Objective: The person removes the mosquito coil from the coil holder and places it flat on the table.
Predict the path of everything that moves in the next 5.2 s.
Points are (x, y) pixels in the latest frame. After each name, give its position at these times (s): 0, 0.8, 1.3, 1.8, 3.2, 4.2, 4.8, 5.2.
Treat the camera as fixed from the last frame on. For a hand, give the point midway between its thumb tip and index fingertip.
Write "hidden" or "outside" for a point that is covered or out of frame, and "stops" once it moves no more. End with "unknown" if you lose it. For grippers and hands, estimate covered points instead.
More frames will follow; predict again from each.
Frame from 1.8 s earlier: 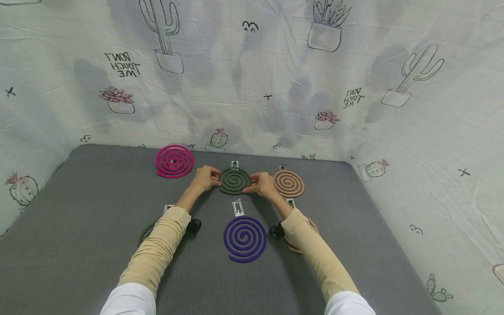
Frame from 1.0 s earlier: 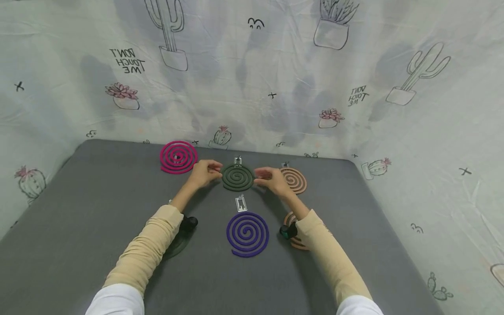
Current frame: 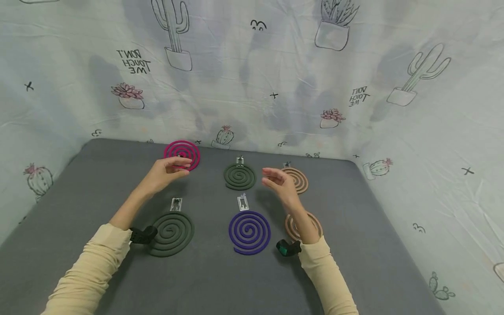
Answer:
left hand: (186, 167) (161, 160) (155, 156) (159, 157) stops
right hand: (261, 176) (225, 167) (208, 160) (199, 157) (191, 160) stops

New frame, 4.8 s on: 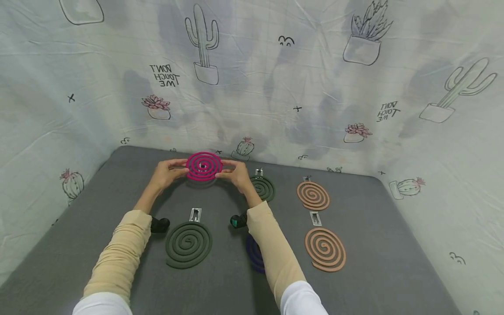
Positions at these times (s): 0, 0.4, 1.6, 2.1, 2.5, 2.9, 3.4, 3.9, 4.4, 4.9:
pink spiral mosquito coil: (204, 166) (203, 168) (200, 176) (200, 181) stops
left hand: (184, 165) (183, 167) (178, 176) (179, 181) (181, 182) stops
right hand: (214, 169) (213, 170) (211, 179) (210, 185) stops

